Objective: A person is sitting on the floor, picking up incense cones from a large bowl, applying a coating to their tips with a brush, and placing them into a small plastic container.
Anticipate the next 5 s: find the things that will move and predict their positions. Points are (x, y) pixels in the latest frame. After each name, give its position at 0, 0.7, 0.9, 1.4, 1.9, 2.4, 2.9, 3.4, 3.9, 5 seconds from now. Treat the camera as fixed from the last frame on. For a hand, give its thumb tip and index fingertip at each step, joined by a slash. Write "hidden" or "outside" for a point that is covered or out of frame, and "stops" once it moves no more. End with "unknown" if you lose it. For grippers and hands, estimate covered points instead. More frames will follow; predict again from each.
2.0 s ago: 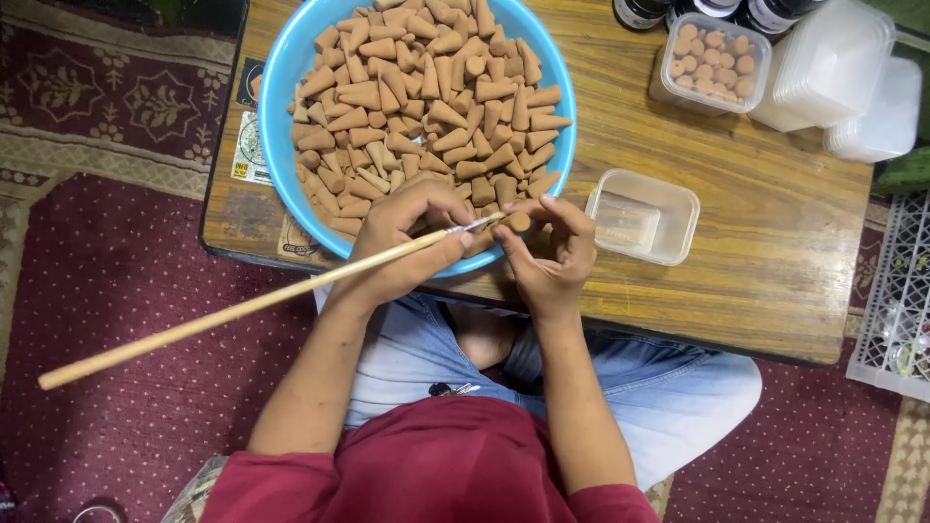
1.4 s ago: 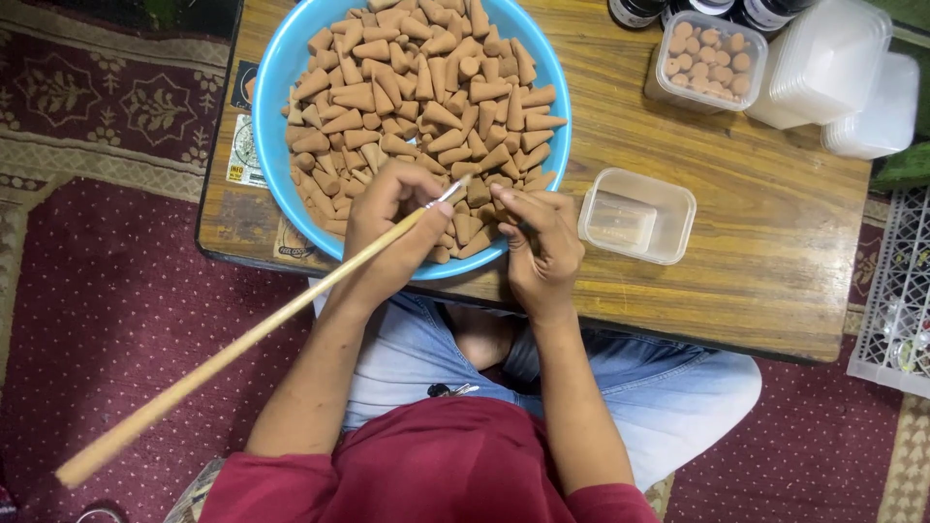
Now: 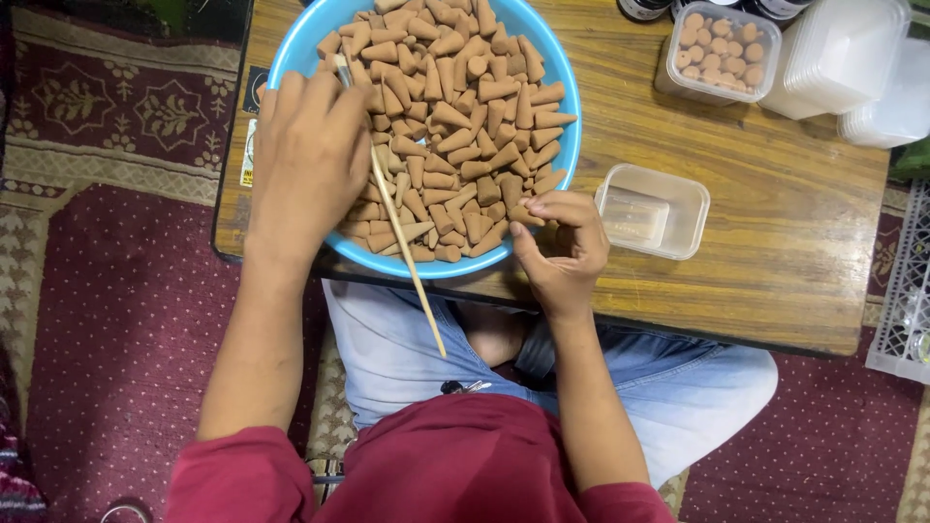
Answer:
brown incense cone: (527, 214) (553, 228) (581, 231) (615, 232) hidden hidden hidden hidden hidden hidden
small clear plastic container: (651, 212) (651, 212) (651, 212) (639, 234) (629, 238) (632, 240) (629, 244) (615, 245) stops
left hand: (361, 119)/(367, 91) (545, 231)/(549, 227) (573, 229)/(575, 223) (609, 225)/(610, 218) (617, 202)/(619, 194) (617, 228)/(627, 207) (584, 267)/(639, 184) (583, 271)/(648, 191) (580, 273)/(645, 184) (576, 279)/(603, 200)
right hand: (510, 224)/(537, 209) (550, 247)/(582, 226) (700, 219)/(733, 195) (674, 231)/(679, 189) (663, 233)/(679, 194) (676, 232)/(678, 201) (635, 237)/(654, 197) (615, 234)/(624, 193) (620, 232)/(636, 200) (598, 238)/(620, 224)

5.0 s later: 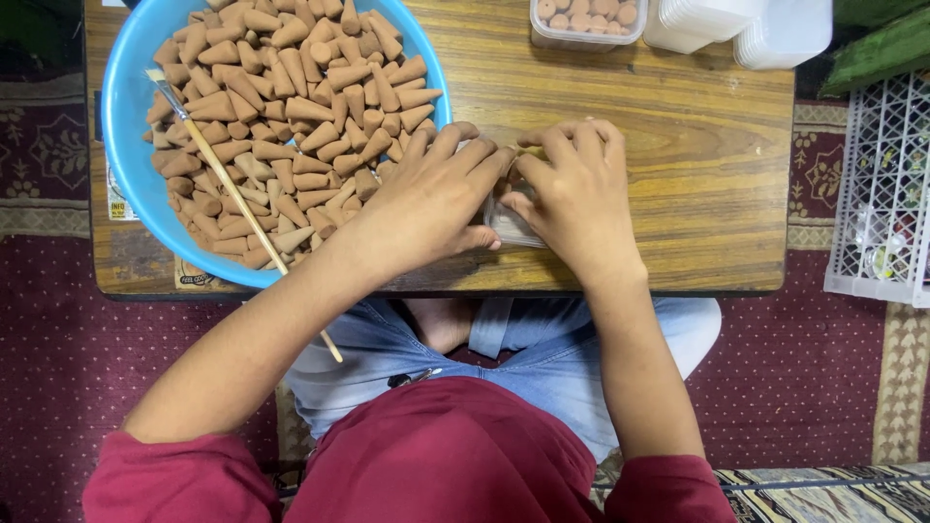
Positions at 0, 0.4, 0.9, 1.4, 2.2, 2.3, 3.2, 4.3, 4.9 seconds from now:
long wooden paintbrush: (247, 215) (247, 215) (247, 215) (247, 215) (247, 215) (247, 215) (20, 253) (36, 316) (36, 319)
small clear plastic container: (519, 206) (520, 207) (519, 206) (519, 207) (535, 200) (537, 197) (562, 195) stops
left hand: (490, 247)/(499, 159) (490, 247)/(500, 161) (491, 248)/(502, 158) (491, 248)/(502, 158) (491, 234)/(519, 127) (454, 218)/(465, 141) (83, 163)/(113, 135) (121, 173)/(122, 171) (123, 177)/(126, 173)
right hand: (512, 198)/(525, 180) (521, 200)/(537, 174) (515, 199)/(524, 164) (512, 202)/(522, 166) (515, 203)/(527, 138) (519, 201)/(535, 136) (382, 222)/(382, 204) (290, 176)/(277, 156) (265, 176)/(248, 144)

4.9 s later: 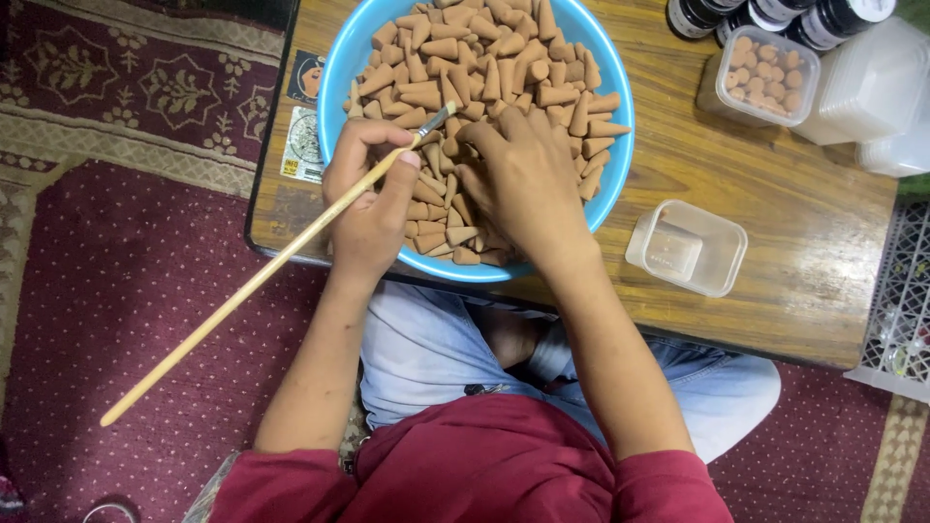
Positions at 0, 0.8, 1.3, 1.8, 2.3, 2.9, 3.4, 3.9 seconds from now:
long wooden paintbrush: (282, 260) (292, 126) (354, 153) (356, 147) (332, 180) (442, 372) (336, 234) (328, 264)
brown incense cone: hidden (549, 207) (576, 224) (581, 230) (565, 229) stops
left hand: (408, 147)/(411, 144) (481, 200)/(471, 196) (545, 218)/(537, 215) (543, 219)/(548, 216) (529, 215)/(544, 217) (566, 235)/(566, 205) (551, 235)/(544, 231) (543, 229)/(541, 232)
right hand: (466, 170)/(469, 139) (549, 219)/(551, 207) (550, 234)/(579, 202) (550, 235)/(593, 200) (564, 230)/(581, 216) (569, 233)/(600, 211) (566, 227)/(571, 210) (561, 227)/(570, 217)

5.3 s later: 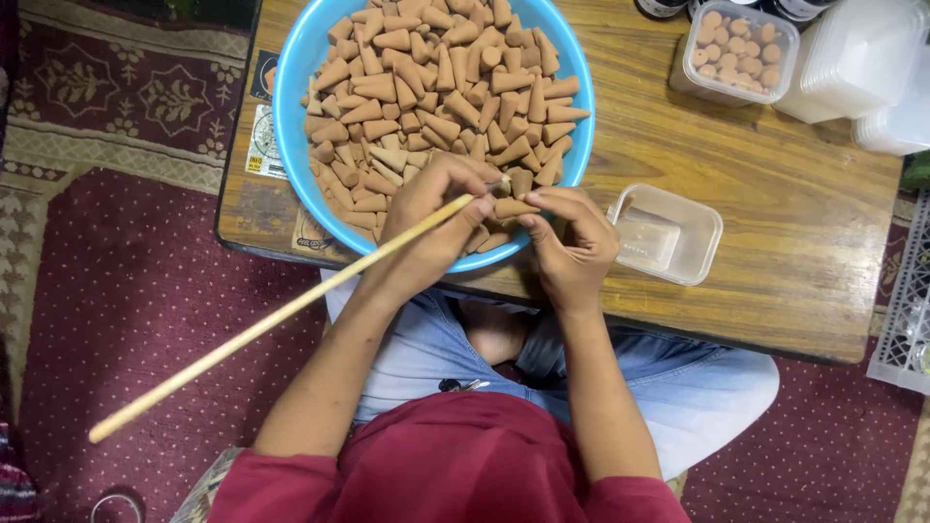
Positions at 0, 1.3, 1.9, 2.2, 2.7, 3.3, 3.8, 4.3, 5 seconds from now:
long wooden paintbrush: (302, 302) (257, 228) (260, 236) (299, 320) (273, 297) (254, 212) (262, 259) (253, 248) (260, 295)
left hand: (487, 197)/(481, 192) (476, 206)/(467, 205) (480, 211)/(479, 213) (477, 199)/(498, 199) (496, 204)/(504, 189) (473, 206)/(455, 210) (485, 213)/(474, 220) (489, 210)/(472, 214) (482, 202)/(472, 209)
right hand: (520, 209)/(527, 198) (508, 203)/(514, 199) (511, 203)/(515, 202) (522, 207)/(522, 207) (512, 215)/(518, 197) (507, 209)/(519, 203) (511, 206)/(522, 201) (498, 213)/(506, 211) (517, 209)/(529, 199)

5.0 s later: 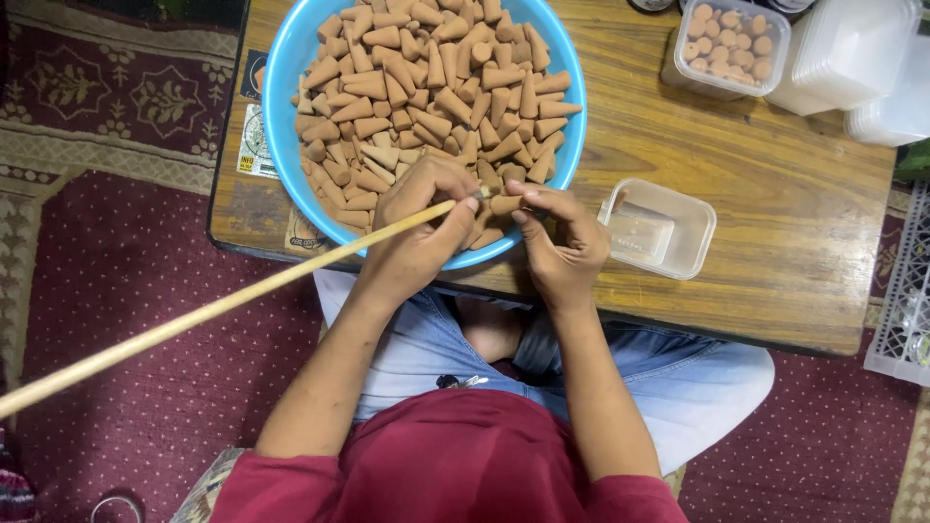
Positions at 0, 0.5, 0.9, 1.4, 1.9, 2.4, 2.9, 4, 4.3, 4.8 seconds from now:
long wooden paintbrush: (250, 292) (349, 353) (255, 256) (269, 314) (309, 324) (258, 258) (247, 285) (254, 273) (257, 307) (234, 257)
left hand: (473, 196)/(463, 204) (496, 204)/(503, 195) (483, 210)/(463, 207) (471, 194)/(474, 198) (497, 214)/(500, 207) (476, 207)/(460, 200) (459, 185)/(449, 195) (488, 219)/(471, 226) (482, 198)/(469, 207) (466, 193)/(460, 202)
right hand: (509, 204)/(520, 193) (504, 208)/(525, 180) (502, 204)/(506, 182) (517, 199)/(525, 184) (507, 205)/(515, 186) (502, 204)/(532, 175) (509, 199)/(525, 197) (506, 197)/(495, 184) (502, 199)/(499, 182) (503, 203)/(518, 190)

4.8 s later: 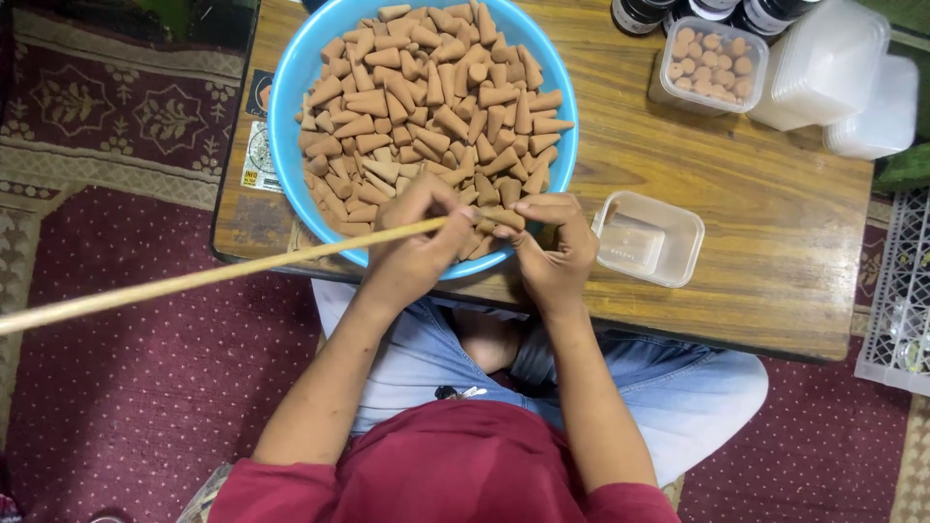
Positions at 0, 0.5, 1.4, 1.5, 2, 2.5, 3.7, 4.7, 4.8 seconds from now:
long wooden paintbrush: (244, 269) (262, 303) (331, 358) (332, 356) (307, 336) (350, 361) (324, 357) (255, 315) (249, 330)
left hand: (467, 208)/(462, 216) (476, 203)/(479, 205) (480, 205)/(487, 201) (479, 206)/(484, 197) (485, 226)/(482, 222) (487, 207)/(490, 207) (488, 213)/(496, 203) (472, 219)/(472, 216) (465, 209)/(465, 209)
right hand: (502, 217)/(516, 205) (508, 213)/(517, 208) (506, 217)/(530, 197) (506, 218)/(535, 195) (502, 219)/(533, 196) (508, 215)/(523, 193) (502, 225)/(510, 218) (499, 217)/(518, 208) (504, 216)/(515, 211)

